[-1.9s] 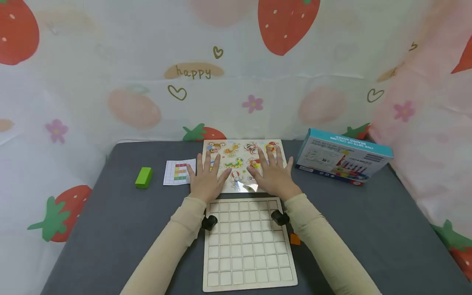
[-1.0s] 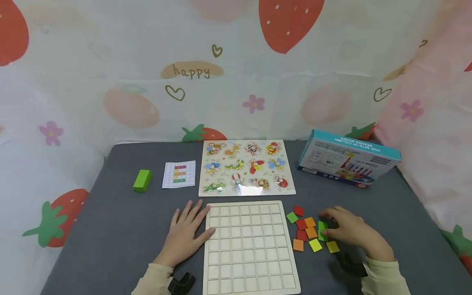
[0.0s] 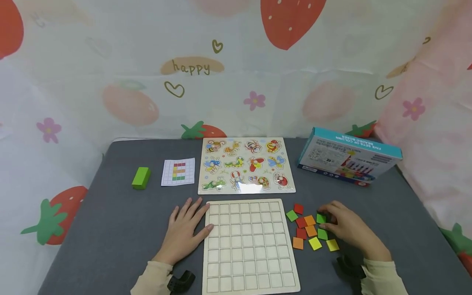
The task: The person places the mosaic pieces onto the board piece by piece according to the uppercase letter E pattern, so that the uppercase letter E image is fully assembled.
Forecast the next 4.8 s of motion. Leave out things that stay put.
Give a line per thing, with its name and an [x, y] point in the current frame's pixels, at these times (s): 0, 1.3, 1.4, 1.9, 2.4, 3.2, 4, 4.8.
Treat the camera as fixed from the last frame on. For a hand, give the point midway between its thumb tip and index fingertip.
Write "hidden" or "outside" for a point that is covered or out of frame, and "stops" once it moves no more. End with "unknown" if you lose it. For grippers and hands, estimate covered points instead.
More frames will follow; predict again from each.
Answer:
green square mosaic tile: [322, 219] [237, 216] stops
red square mosaic tile: [299, 209] [299, 209] [299, 209] [299, 209] [299, 209] [299, 209] [298, 207] [256, 211]
right hand: [309, 215] [232, 214] [231, 216] [230, 217] [232, 214] [293, 212] [290, 206] [251, 209]

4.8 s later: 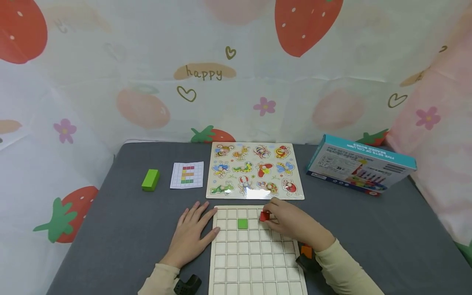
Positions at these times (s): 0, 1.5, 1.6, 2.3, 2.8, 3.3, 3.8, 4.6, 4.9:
red square mosaic tile: [264, 216] [253, 223] stops
green square mosaic tile: [332, 243] [332, 243] [332, 243] [330, 241] [332, 233] [332, 232] [311, 219] [264, 222] [263, 222]
right hand: [259, 215] [250, 218] [255, 218] [311, 234] [318, 230] [320, 229] [304, 220] [262, 222] [260, 222]

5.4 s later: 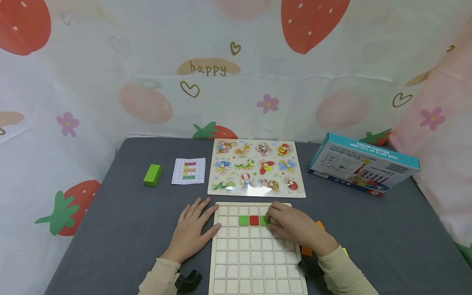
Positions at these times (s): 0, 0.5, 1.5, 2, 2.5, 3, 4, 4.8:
yellow square mosaic tile: [345, 252] [345, 252] [338, 243] [318, 222] [256, 224] [244, 230] stops
right hand: [263, 219] [312, 227] [324, 236] [308, 221] [254, 225] [240, 229] [239, 227] [307, 222]

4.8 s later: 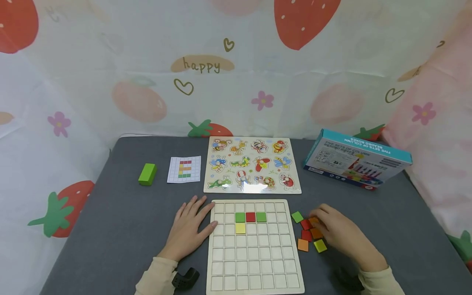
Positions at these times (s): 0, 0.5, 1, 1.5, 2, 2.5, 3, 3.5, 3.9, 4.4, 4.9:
orange square mosaic tile: [313, 221] [314, 221] [313, 216] [303, 211] [259, 231] [241, 239] stops
right hand: [303, 218] [304, 218] [303, 214] [294, 209] [253, 228] [239, 237] [238, 238] [238, 237] [265, 226] [303, 241] [306, 237]

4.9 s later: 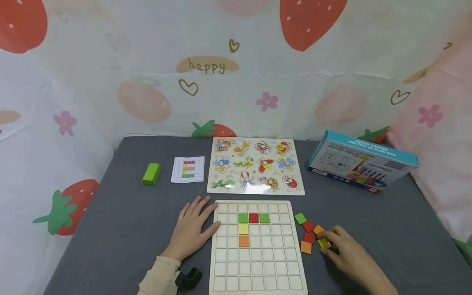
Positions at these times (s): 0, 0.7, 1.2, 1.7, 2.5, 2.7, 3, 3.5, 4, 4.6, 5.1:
yellow square mosaic tile: [324, 243] [323, 239] [321, 235] [288, 230] [255, 241] stops
orange square mosaic tile: [319, 230] [319, 230] [319, 230] [319, 230] [319, 230] [319, 230] [319, 230] [320, 226] [321, 226] [318, 218] [288, 230]
right hand: [309, 239] [312, 237] [313, 235] [284, 229] [253, 238] [252, 238] [260, 233] [305, 223] [311, 224] [311, 220] [283, 229]

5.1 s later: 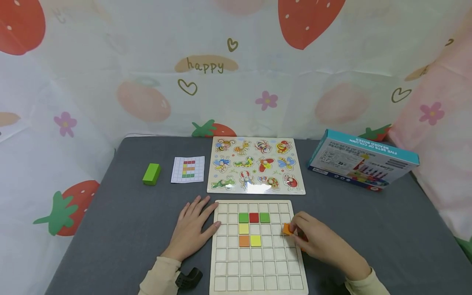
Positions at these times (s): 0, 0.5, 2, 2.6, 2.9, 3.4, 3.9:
orange square mosaic tile: [288, 229] [269, 241] stops
orange square mosaic tile: [307, 247] [307, 247] [307, 247] [306, 244] [308, 238] [309, 240] [303, 237]
right hand: [284, 229] [266, 239] [296, 232] [297, 240] [297, 236] [298, 236] [293, 234]

